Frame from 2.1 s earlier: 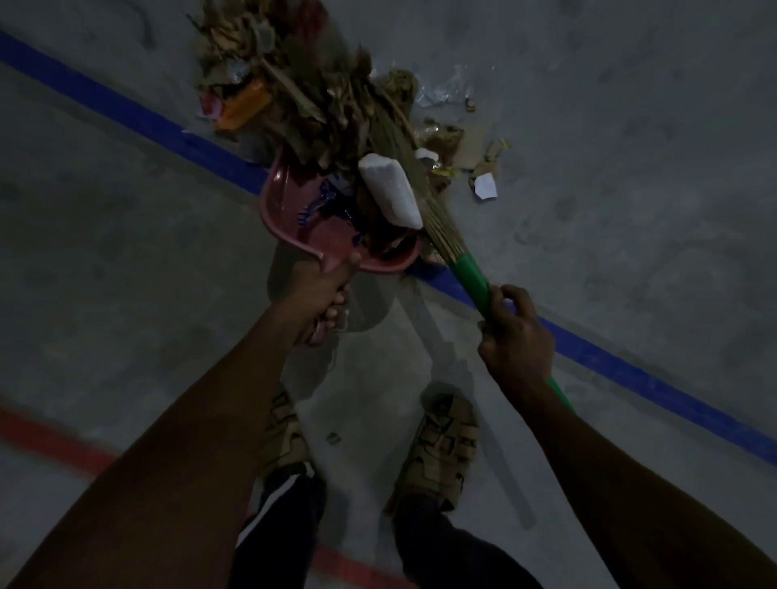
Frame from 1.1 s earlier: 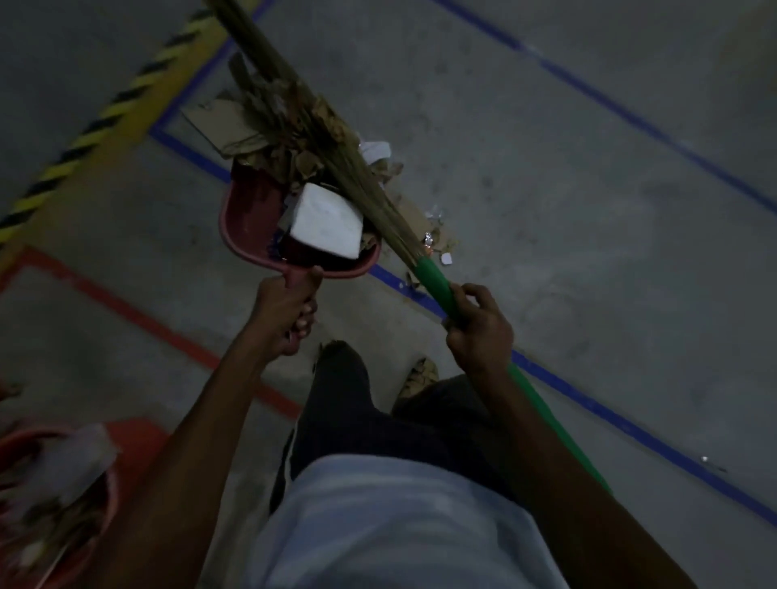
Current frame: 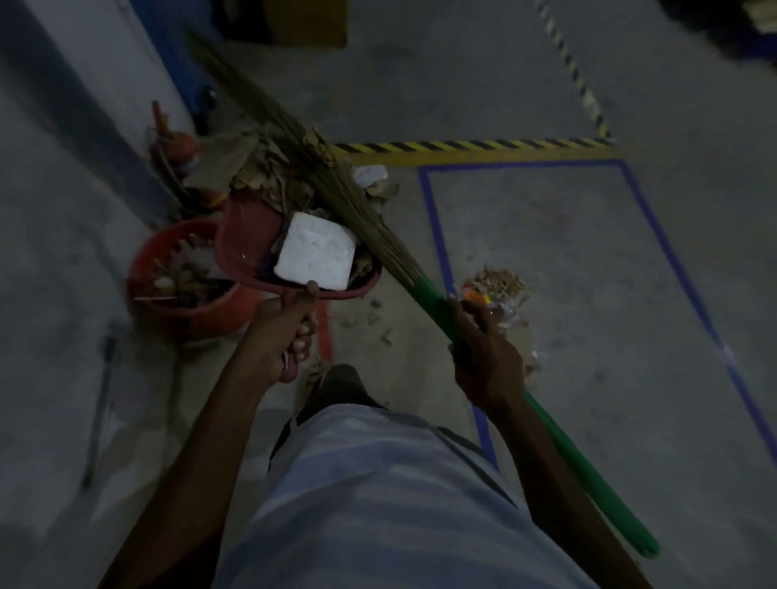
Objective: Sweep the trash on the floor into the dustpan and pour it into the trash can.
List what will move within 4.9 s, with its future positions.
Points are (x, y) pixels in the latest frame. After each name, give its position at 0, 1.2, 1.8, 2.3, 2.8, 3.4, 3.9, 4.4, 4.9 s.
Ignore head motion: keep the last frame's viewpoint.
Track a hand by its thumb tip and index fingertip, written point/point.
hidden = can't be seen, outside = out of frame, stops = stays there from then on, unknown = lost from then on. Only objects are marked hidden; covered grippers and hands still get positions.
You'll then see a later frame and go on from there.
pink plastic dustpan: (291, 243) (136, 237) (156, 278) (174, 314) (229, 396) (214, 423) (249, 395) (244, 391) (245, 382)
grass broom with green handle: (420, 287) (194, 231) (250, 259) (295, 283) (334, 368) (288, 391) (362, 380) (334, 372) (321, 356)
bunch of scraps with white foam block: (306, 213) (113, 216) (137, 231) (156, 243) hidden hidden hidden hidden hidden
left hand: (314, 282)/(308, 318) (147, 248)/(144, 268) unknown
right hand: (452, 348)/(448, 297) (226, 263)/(217, 241) unknown

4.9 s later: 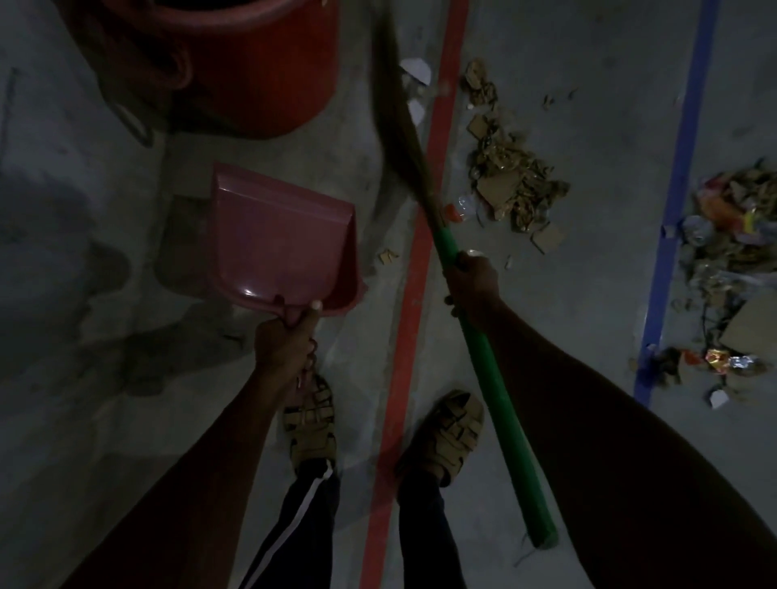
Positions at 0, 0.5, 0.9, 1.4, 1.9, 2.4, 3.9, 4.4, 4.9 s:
pink plastic dustpan: (284, 245) (332, 249) (294, 326) (241, 480) (203, 494) (200, 485) (280, 337) (364, 263) (490, 306)
grass broom with green handle: (443, 237) (599, 318) (538, 349) (472, 410) (363, 416) (444, 392) (527, 341) (527, 360) (699, 388)
pile of cardboard scraps and wrappers: (732, 267) (732, 267) (732, 267) (732, 267) (732, 267) (732, 267) (732, 267) (732, 267) (712, 264)
left hand: (316, 298)/(305, 336) (354, 308)/(336, 340) (325, 385)/(314, 427) (292, 521)/(286, 575) (265, 518)/(279, 574) (257, 515)/(261, 556) (317, 389)/(311, 424) (377, 334)/(360, 369) (497, 366)/(483, 401)
right hand: (452, 272)/(451, 263) (585, 350)/(582, 352) (546, 405)/(551, 391) (482, 459)/(492, 436) (392, 463)/(393, 425) (460, 429)/(469, 408) (522, 391)/(543, 369) (536, 397)/(544, 378) (681, 436)/(697, 420)

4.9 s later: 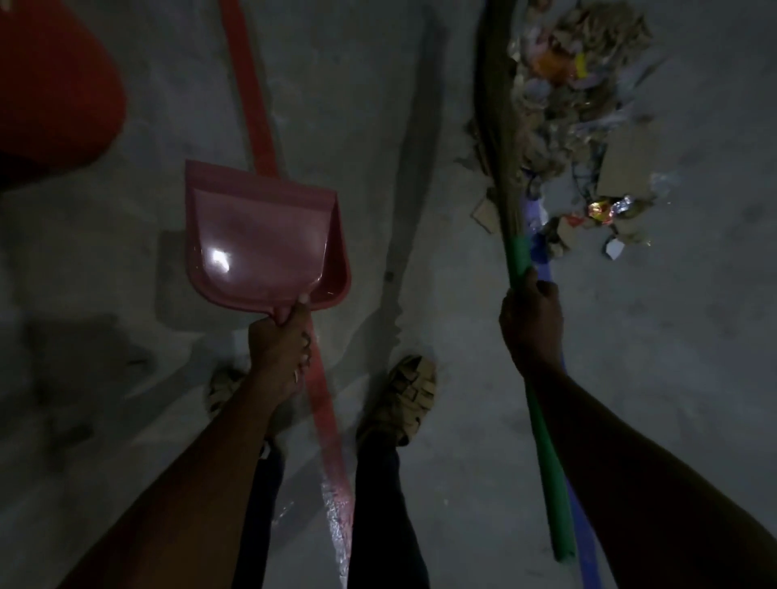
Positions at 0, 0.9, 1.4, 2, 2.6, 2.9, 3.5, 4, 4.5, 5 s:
pink plastic dustpan: (265, 240) (241, 313) (244, 307) (268, 233) (382, 157) (412, 82) (394, 2) outside outside (447, 31)
grass broom with green handle: (517, 243) (454, 304) (468, 307) (400, 338) (471, 260) (514, 253) (545, 155) (461, 38) (539, 114) (588, 228)
pile of cardboard scraps and wrappers: (573, 121) (562, 138) (562, 138) (562, 138) (562, 138) (562, 138) (588, 97) (588, 33) (604, 49) (643, 64)
left hand: (305, 293)/(296, 329) (286, 356)/(281, 387) (289, 349)/(285, 386) (293, 296)/(287, 338) (394, 234)/(394, 275) (430, 167)/(420, 208) (414, 87)/(403, 122) outside/(360, 25) (377, 38)/(359, 64) (440, 119)/(418, 146)
right hand: (513, 294)/(528, 273) (467, 350)/(474, 323) (477, 342)/(486, 319) (410, 386)/(421, 354) (482, 306)/(490, 278) (525, 288)/(532, 268) (536, 203)/(554, 183) (465, 63)/(470, 63) (523, 136)/(521, 149) (557, 273)/(592, 257)

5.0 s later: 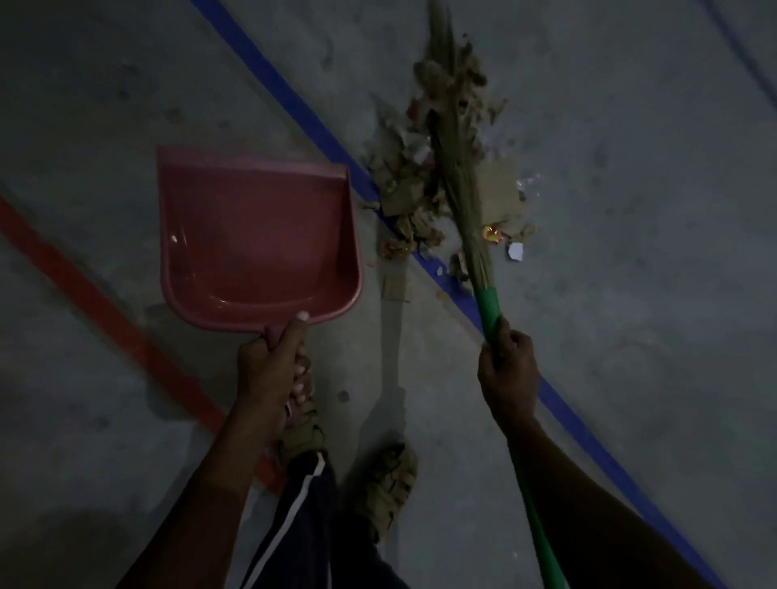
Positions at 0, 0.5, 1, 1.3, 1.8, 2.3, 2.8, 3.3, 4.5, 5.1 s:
pink plastic dustpan: (260, 240) (326, 306) (340, 294) (340, 283) (364, 285) (370, 280) (349, 294) (236, 244) (337, 190) (366, 187)
grass broom with green handle: (486, 294) (468, 408) (509, 329) (522, 330) (527, 370) (513, 340) (491, 429) (439, 345) (495, 225) (484, 244)
pile of cardboard scraps and wrappers: (447, 170) (495, 204) (510, 190) (501, 194) (502, 190) (512, 190) (488, 208) (441, 154) (447, 130) (444, 154)
left hand: (302, 312)/(296, 352) (359, 370)/(355, 407) (371, 358)/(368, 394) (370, 347)/(365, 382) (387, 350)/(381, 382) (389, 348)/(382, 382) (356, 368)/(341, 401) (243, 332)/(218, 368) (318, 218)/(295, 222) (339, 203)/(313, 204)
right hand: (485, 349)/(504, 318) (480, 451)/(487, 422) (512, 386)/(524, 357) (514, 384)/(532, 357) (518, 406)/(535, 395) (500, 377)/(516, 365) (478, 474)/(502, 457) (408, 390)/(442, 380) (460, 266)/(495, 254) (451, 276)/(479, 270)

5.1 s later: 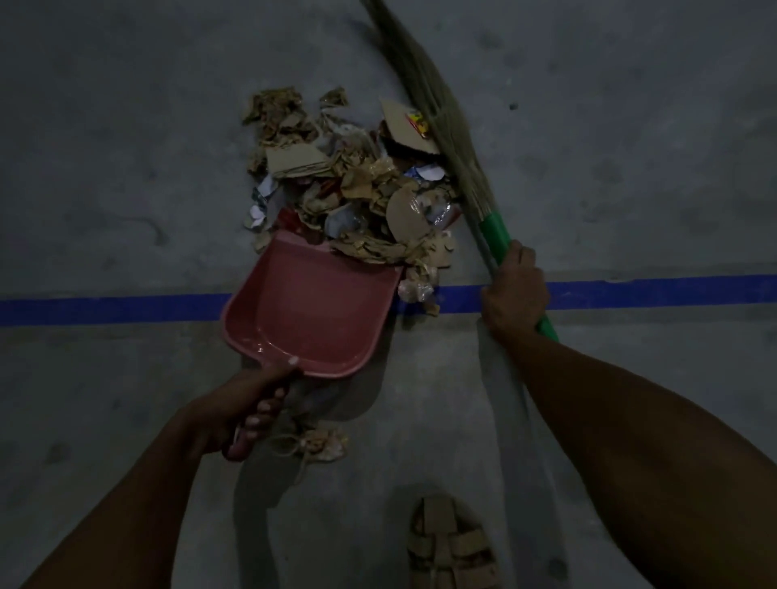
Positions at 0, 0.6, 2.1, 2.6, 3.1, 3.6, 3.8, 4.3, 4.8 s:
pink plastic dustpan: (311, 308) (302, 288) (148, 264) outside hidden hidden hidden hidden hidden
grass broom with green handle: (492, 221) (470, 238) (336, 240) (175, 125) hidden hidden hidden hidden hidden
pile of cardboard scraps and wrappers: (352, 188) (349, 183) (186, 177) outside outside hidden hidden hidden hidden
left hand: (301, 360)/(275, 393) (289, 320)/(265, 352) (157, 285)/(148, 324) outside unknown
right hand: (496, 290)/(518, 251) (484, 301)/(499, 263) (385, 293)/(375, 260) (276, 191)/(238, 126) unknown

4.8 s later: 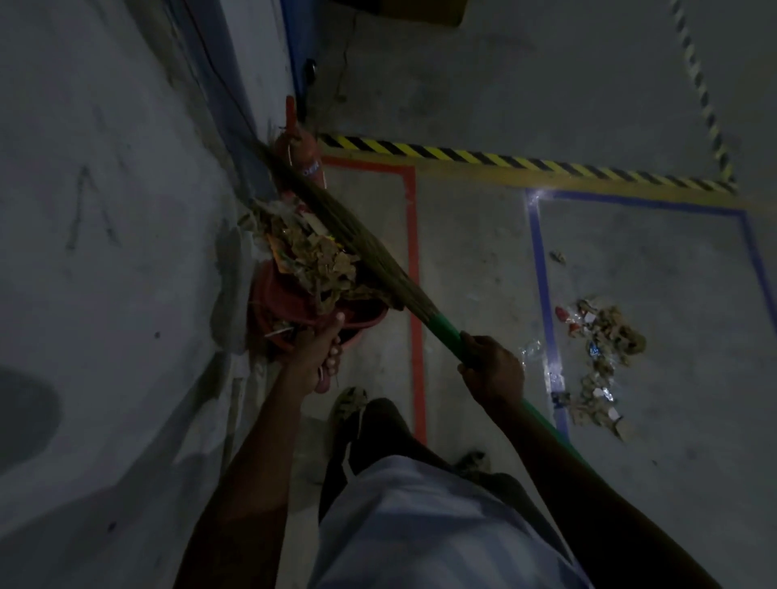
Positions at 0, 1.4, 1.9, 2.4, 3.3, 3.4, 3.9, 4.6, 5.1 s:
pink plastic dustpan: (321, 291) (390, 352) (400, 366) (381, 407) (373, 415) (375, 413) (424, 378) (494, 368) (500, 352)
grass broom with green handle: (437, 322) (528, 351) (484, 355) (426, 377) (447, 424) (456, 420) (510, 404) (549, 448) (581, 427)
pile of cardboard scraps and wrappers: (311, 255) (305, 294) (305, 294) (305, 294) (305, 294) (305, 294) (305, 294) hidden hidden
left hand: (343, 316)/(334, 342) (416, 358)/(420, 380) (426, 384)/(428, 406) (408, 430)/(407, 448) (396, 438)/(401, 454) (399, 436)/(402, 453) (437, 405)/(435, 421) (494, 398)/(486, 407) (502, 382)/(490, 388)
right hand: (462, 372)/(462, 336) (549, 392)/(550, 363) (498, 380)/(498, 362) (440, 391)/(436, 379) (466, 435)/(461, 432) (471, 431)/(467, 426) (517, 422)/(515, 419) (557, 469)/(558, 459) (576, 448)/(585, 442)

